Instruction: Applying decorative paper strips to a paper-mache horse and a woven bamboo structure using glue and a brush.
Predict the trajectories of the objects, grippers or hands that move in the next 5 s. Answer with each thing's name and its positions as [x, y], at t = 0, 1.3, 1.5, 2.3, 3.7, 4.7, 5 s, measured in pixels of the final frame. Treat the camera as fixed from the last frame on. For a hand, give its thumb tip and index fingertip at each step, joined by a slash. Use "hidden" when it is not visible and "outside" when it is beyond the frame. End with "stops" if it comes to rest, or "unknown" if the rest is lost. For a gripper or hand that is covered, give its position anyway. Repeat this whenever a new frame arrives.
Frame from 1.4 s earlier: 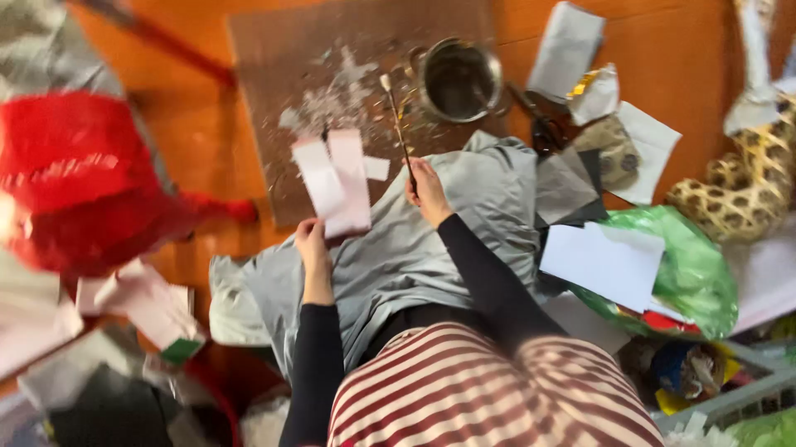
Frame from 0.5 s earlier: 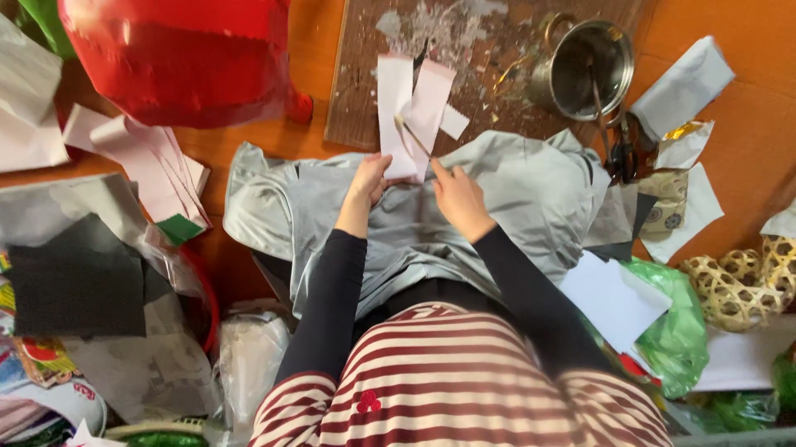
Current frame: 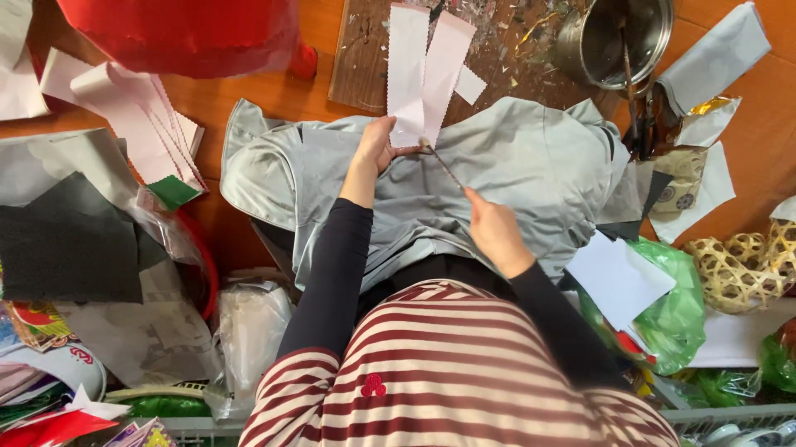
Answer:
red paper-mache horse with bamboo frame: [180, 31] [180, 31] [180, 31] [180, 31] outside outside outside
thin glue brush: [448, 171] [609, 80] [599, 68] [605, 54] stops
red paper strip with white back: [407, 75] [397, 77] [393, 78] outside outside outside outside
left hand: [392, 117]/[404, 111] [383, 139]/[385, 126] [382, 128]/[383, 115] outside outside outside outside
right hand: [472, 207]/[466, 188] [558, 84]/[556, 74] [599, 81]/[596, 71] outside outside outside outside

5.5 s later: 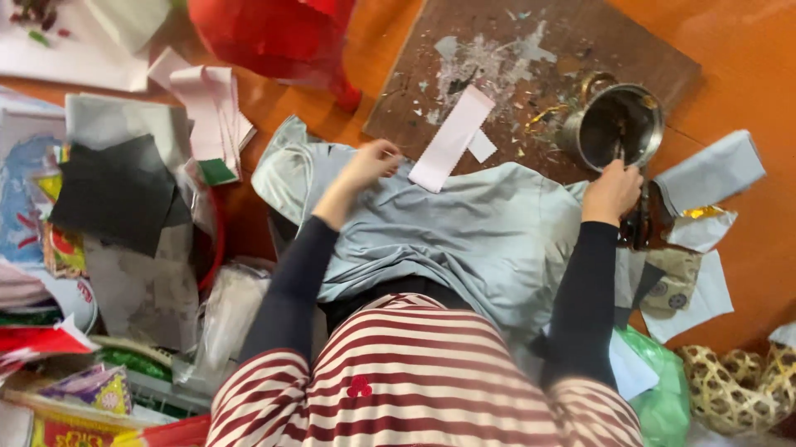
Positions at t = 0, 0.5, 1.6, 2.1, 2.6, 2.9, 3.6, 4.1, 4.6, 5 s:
thin glue brush: [621, 151] [579, 137] [434, 111] [444, 199] [472, 184] [438, 111] [581, 144] [600, 145] stops
red paper strip with white back: [451, 137] [461, 131] [423, 128] [427, 120] [427, 122] [427, 124] [413, 119] [438, 92] outside outside
left hand: [401, 158]/[398, 156] [424, 159]/[422, 148] [412, 168]/[419, 152] [419, 157]/[432, 154] [416, 157]/[430, 153] [425, 165]/[424, 156] [410, 154]/[410, 150] [415, 93]/[425, 78] outside outside
right hand: [598, 177]/[605, 173] [551, 164]/[567, 160] [457, 143]/[447, 124] [465, 226]/[457, 214] [490, 222]/[484, 200] [457, 145]/[448, 123] [574, 165]/[575, 155] [451, 139]/[442, 133] outside outside

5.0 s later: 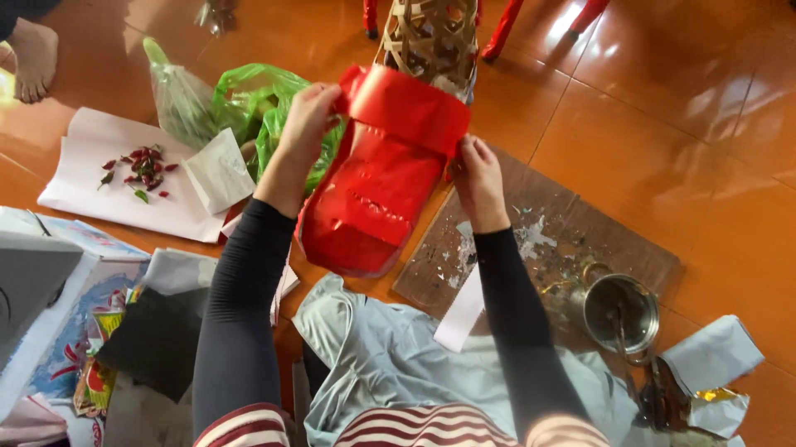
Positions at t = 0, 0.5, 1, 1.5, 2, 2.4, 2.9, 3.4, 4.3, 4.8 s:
red paper-mache horse with bamboo frame: [383, 151] [393, 138] [396, 141] [394, 197] stops
thin glue brush: [621, 333] [621, 333] [621, 333] [621, 333] [621, 333] [621, 333] [625, 334] [568, 329] [478, 285] [480, 356]
red paper strip with white back: hidden hidden hidden hidden hidden [485, 300] [479, 302] [481, 299] [460, 292] [463, 293]
stack of pale pink paper strips: [463, 310] [463, 310] [463, 310] [463, 310] [481, 297] [485, 302] [489, 295] stops
left hand: [335, 84]/[340, 92] [359, 95]/[365, 105] [356, 82]/[377, 79] [327, 105]/[356, 115] [351, 293]/[365, 295] [458, 311]/[444, 300] [449, 319]/[445, 304] [449, 318]/[442, 309] [450, 328]/[450, 313] [447, 323]/[458, 318]
right hand: [468, 137]/[460, 145] [455, 137]/[450, 140] [457, 143]/[461, 113] [450, 193]/[450, 170] [462, 312]/[468, 313] [487, 328]/[487, 320] [641, 369]/[645, 362] [569, 343]/[557, 347] [500, 315]/[491, 299] [502, 391]/[494, 372]

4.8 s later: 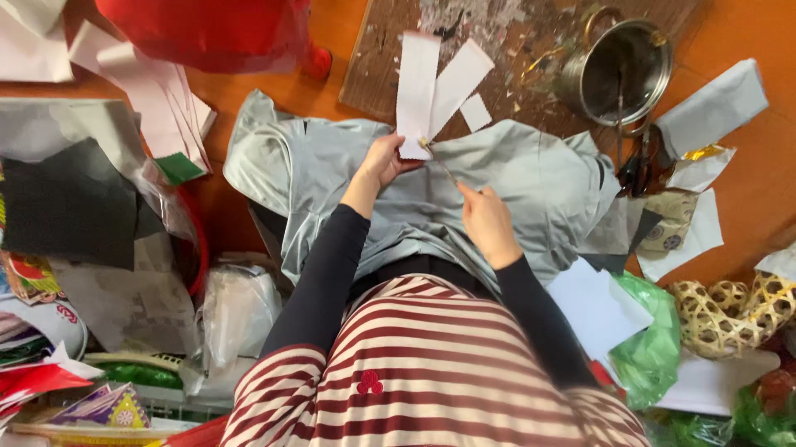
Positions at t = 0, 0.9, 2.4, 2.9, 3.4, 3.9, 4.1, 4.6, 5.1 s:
red paper-mache horse with bamboo frame: [209, 31] [209, 31] [209, 31] [209, 31] [209, 31] [209, 31] [209, 31] [209, 31] outside
thin glue brush: [443, 166] [431, 74] [607, 97] stops
red paper strip with white back: [417, 94] [415, 97] [401, 104] [408, 114] [432, 112] [434, 44] outside outside outside
left hand: [403, 136]/[415, 127] [400, 135]/[416, 134] [391, 139]/[400, 121] [385, 127]/[375, 117] [408, 125]/[412, 115] [342, 68]/[361, 36] outside outside outside
right hand: [467, 199]/[458, 182] [447, 121]/[439, 95] [418, 175]/[417, 154] [421, 149]/[419, 144] [446, 111]/[459, 93] outside outside outside outside

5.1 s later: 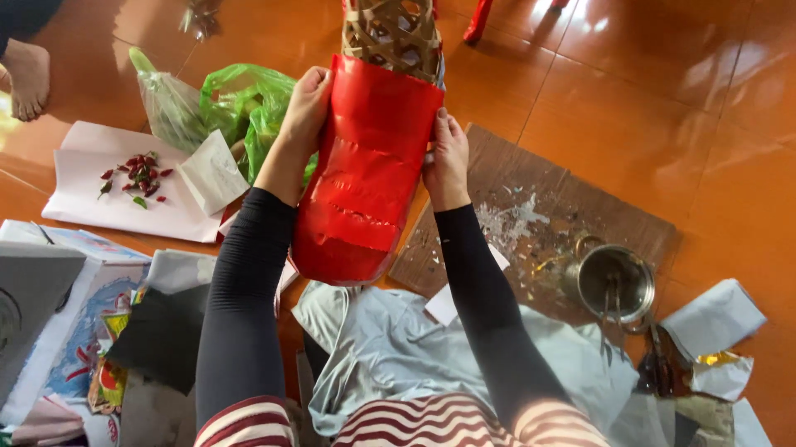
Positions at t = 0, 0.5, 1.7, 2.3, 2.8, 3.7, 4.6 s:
red paper-mache horse with bamboo frame: [373, 149] [379, 222] [359, 256] [357, 266] [359, 268] [464, 180] [549, 172]
red paper strip with white back: [386, 102] [381, 201] [359, 240] [339, 247] [343, 249] hidden hidden
left hand: [333, 70]/[339, 84] [325, 164]/[340, 145] [303, 210]/[333, 197] [298, 253]/[314, 234] [315, 245]/[339, 236] [373, 170]/[405, 143] [469, 220]/[470, 195]
right hand: [444, 112]/[434, 118] [460, 182]/[443, 184] [430, 225]/[413, 198] [403, 235]/[405, 201] [406, 264]/[393, 226] [457, 190]/[491, 141] [618, 197]/[628, 184]

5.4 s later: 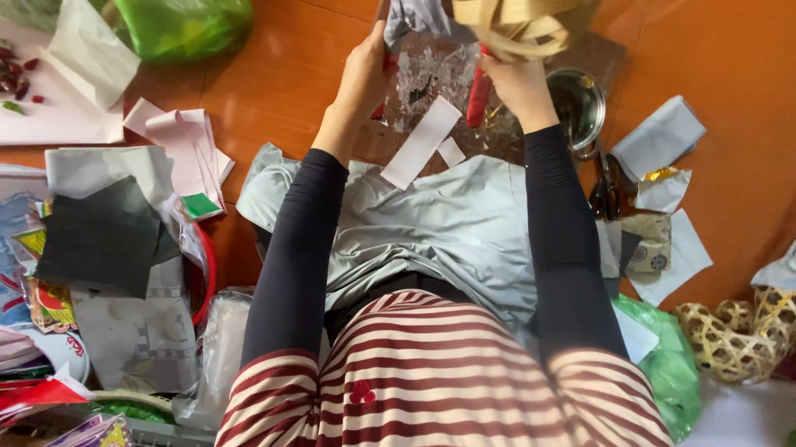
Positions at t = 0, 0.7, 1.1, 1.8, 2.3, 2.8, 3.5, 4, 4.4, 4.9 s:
red paper-mache horse with bamboo frame: [454, 22] outside outside outside outside outside outside outside outside outside
left hand: [394, 60]/[390, 37] [388, 84]/[381, 66] [347, 116]/[330, 66] [220, 85]/[270, 87] [248, 83]/[272, 86] [305, 82]/[309, 71] [305, 70]/[295, 42] [323, 67]/[311, 28] [316, 62]/[309, 28] [312, 59]/[298, 12]
right hand: [479, 60]/[483, 42] [485, 98]/[487, 76] [514, 95]/[512, 76] [645, 116]/[642, 109] [673, 137]/[668, 142] [669, 138]/[663, 145] [663, 150]/[655, 150] [674, 158]/[650, 172] [669, 158]/[645, 170] [654, 157]/[637, 159]

